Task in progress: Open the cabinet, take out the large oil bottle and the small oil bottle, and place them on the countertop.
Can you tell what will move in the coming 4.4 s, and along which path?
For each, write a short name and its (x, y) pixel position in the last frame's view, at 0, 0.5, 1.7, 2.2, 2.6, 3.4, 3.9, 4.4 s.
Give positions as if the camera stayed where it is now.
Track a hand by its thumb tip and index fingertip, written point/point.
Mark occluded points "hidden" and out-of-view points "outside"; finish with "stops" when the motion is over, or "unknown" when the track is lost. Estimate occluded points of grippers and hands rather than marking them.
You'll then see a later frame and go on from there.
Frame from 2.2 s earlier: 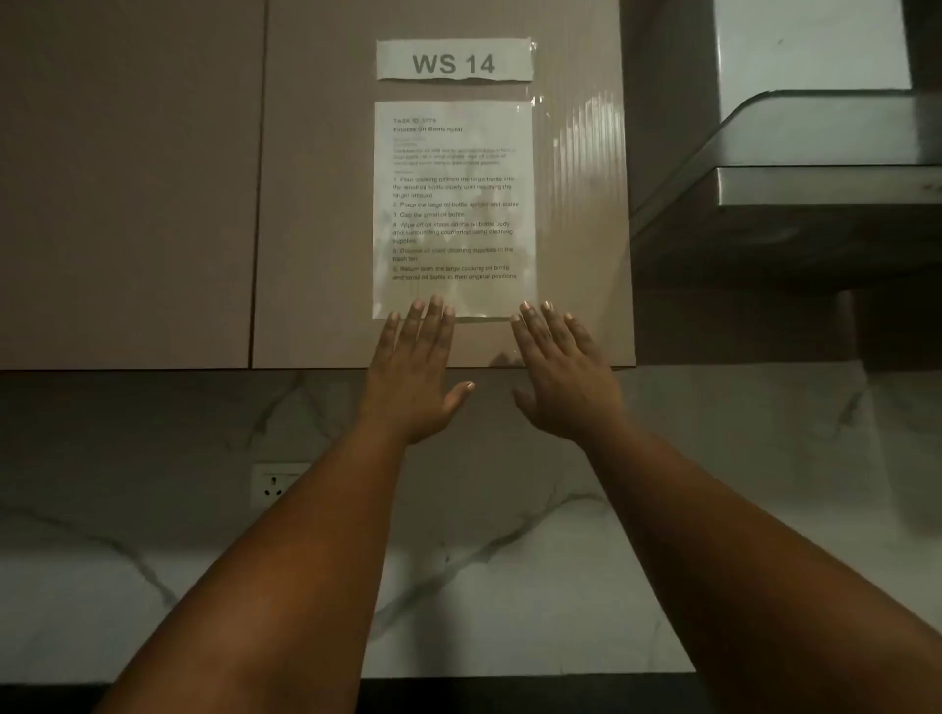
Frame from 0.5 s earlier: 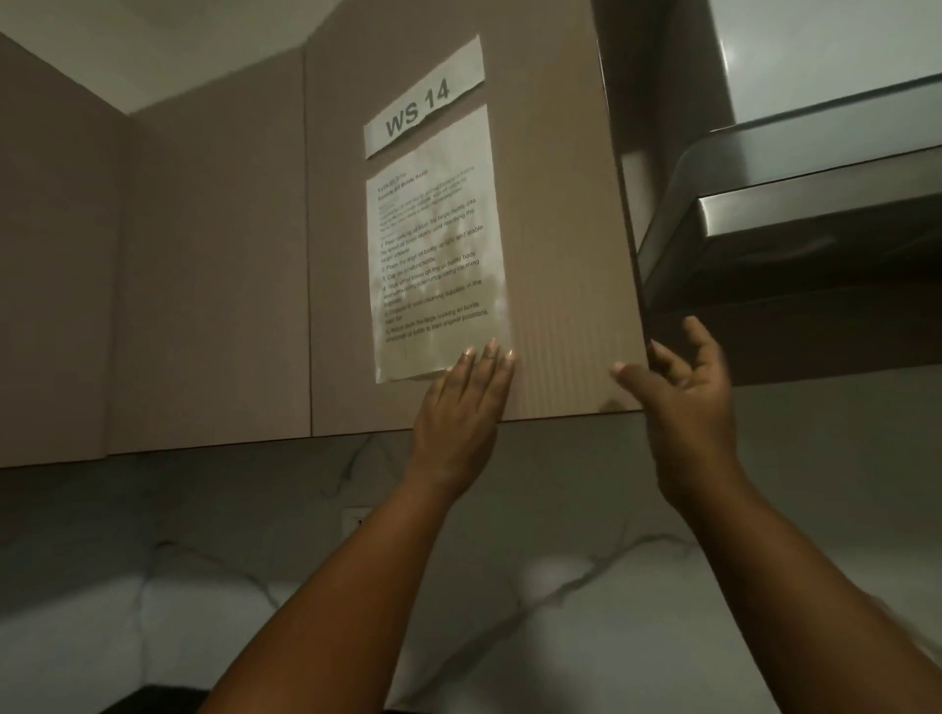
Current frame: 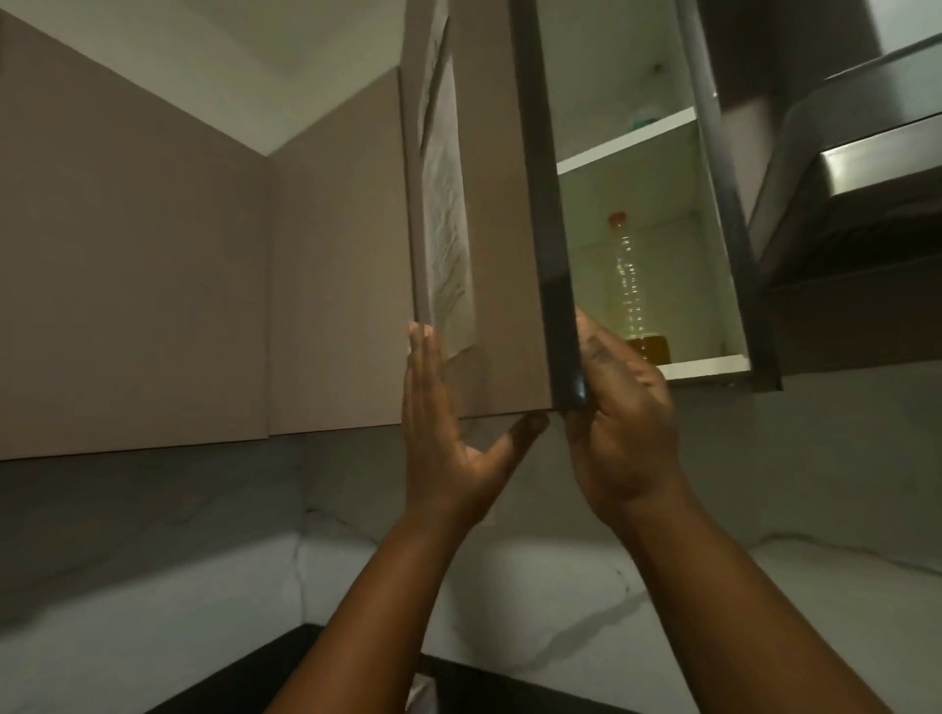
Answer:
brown cabinet door with paper notices: (486, 184) (334, 180) (368, 292) (368, 292) (368, 292) hidden hidden hidden
large clear plastic oil bottle: (633, 294) (633, 294) (633, 294) (625, 303) (599, 298) (618, 638) outside outside
small glass oil bottle: hidden (549, 357) hidden (562, 351) (558, 344) outside outside outside
black bottle cap with spout: hidden (547, 314) (547, 314) (550, 318) (545, 306) (542, 654) outside outside
red bottle cap: (618, 219) (618, 219) (618, 219) (611, 223) (584, 213) (602, 516) (676, 662) (708, 708)
left hand: (531, 408)/(422, 324) (433, 338)/(371, 194) (584, 346)/(540, 306) (580, 347)/(566, 342) (573, 329)/(562, 322) outside/(563, 660) outside outside
right hand: (571, 326)/(542, 304) (278, 381)/(303, 357) (596, 354)/(613, 302) (596, 337)/(645, 317) (586, 332)/(600, 333) outside/(621, 666) outside outside

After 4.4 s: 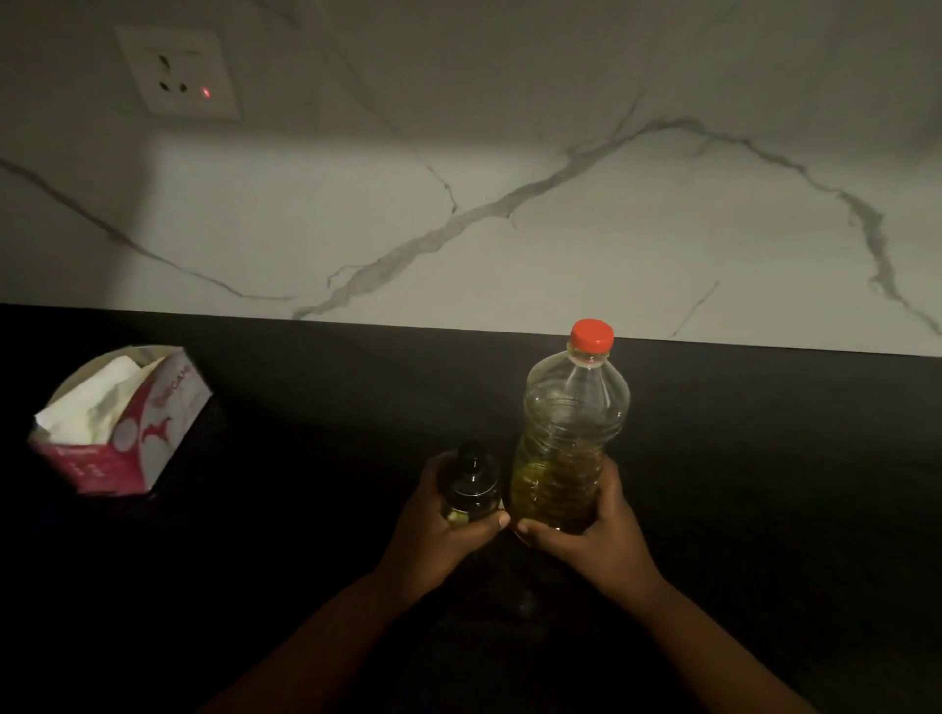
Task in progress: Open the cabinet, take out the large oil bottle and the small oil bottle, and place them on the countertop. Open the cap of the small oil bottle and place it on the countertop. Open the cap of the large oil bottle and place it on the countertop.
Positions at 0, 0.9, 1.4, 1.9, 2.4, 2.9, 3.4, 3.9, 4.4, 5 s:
large clear plastic oil bottle: (568, 434) (567, 441) (567, 441) (567, 441) (567, 441) (567, 441) (579, 444) (605, 452) (628, 457) (674, 463)
small glass oil bottle: (471, 505) (415, 541) (414, 539) (421, 529) (455, 533) stops
black bottle cap with spout: (469, 474) (395, 516) (414, 496) (554, 574) (673, 538) (713, 501) (747, 514) stops
red bottle cap: (592, 336) (593, 336) (593, 336) (593, 336) (593, 336) (593, 336) (593, 336) (654, 320) (692, 501) (721, 556)
left hand: (502, 524)/(474, 465) (447, 570)/(427, 499) (440, 556)/(418, 484) (461, 550)/(423, 465) (496, 542)/(440, 443) (564, 501)/(502, 382) (612, 459)/(567, 374) (636, 468)/(594, 388) (656, 485)/(627, 419) (699, 540)/(589, 406)
right hand: (521, 531)/(572, 444) (409, 512)/(418, 472) (416, 487)/(423, 474) (541, 526)/(530, 533) (654, 572)/(657, 526) (687, 533)/(686, 473) (659, 337)/(640, 332) (642, 329)/(624, 314) (692, 519)/(658, 482) (695, 548)/(679, 495)

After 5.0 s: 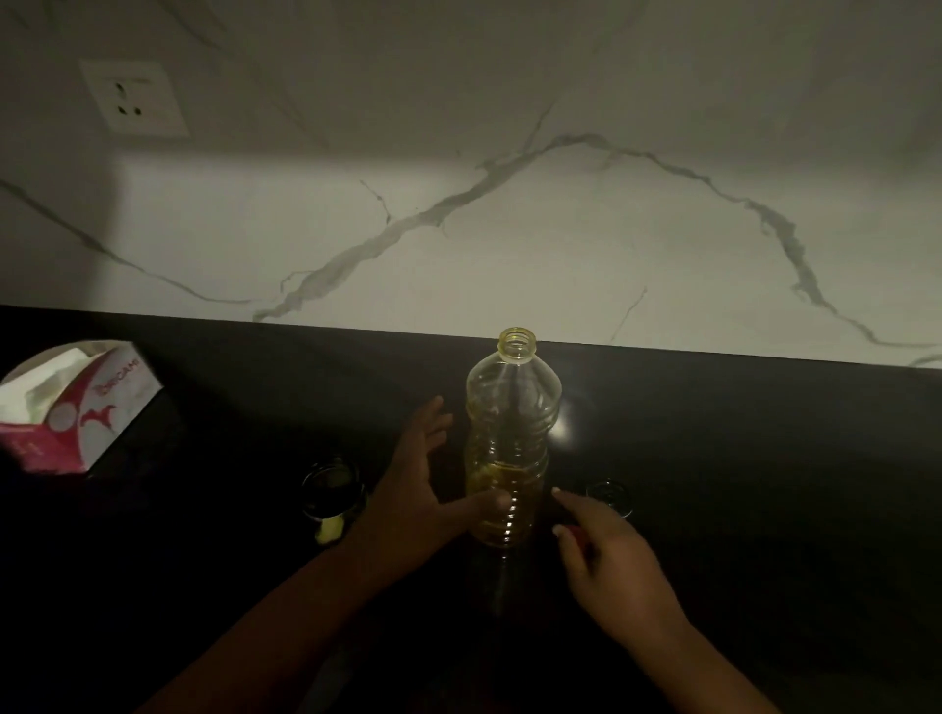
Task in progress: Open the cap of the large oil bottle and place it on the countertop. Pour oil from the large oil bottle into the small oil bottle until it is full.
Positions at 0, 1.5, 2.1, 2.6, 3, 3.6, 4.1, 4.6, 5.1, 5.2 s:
large clear plastic oil bottle: (509, 442) (376, 455) (384, 459) (387, 454) (389, 449) (387, 445) (385, 441) (385, 439) stops
small glass oil bottle: (334, 504) (286, 482) stops
red bottle cap: (578, 537) hidden (451, 523) stops
left hand: (512, 508)/(448, 391) (312, 512)/(312, 452) (321, 512)/(316, 453) stops
right hand: (558, 530)/(550, 480) (369, 502)/(379, 400) (366, 504)/(366, 412) (368, 501)/(364, 406) (372, 495)/(366, 401) (369, 490)/(359, 396) (365, 485)/(355, 393) (365, 484)/(353, 390) stops

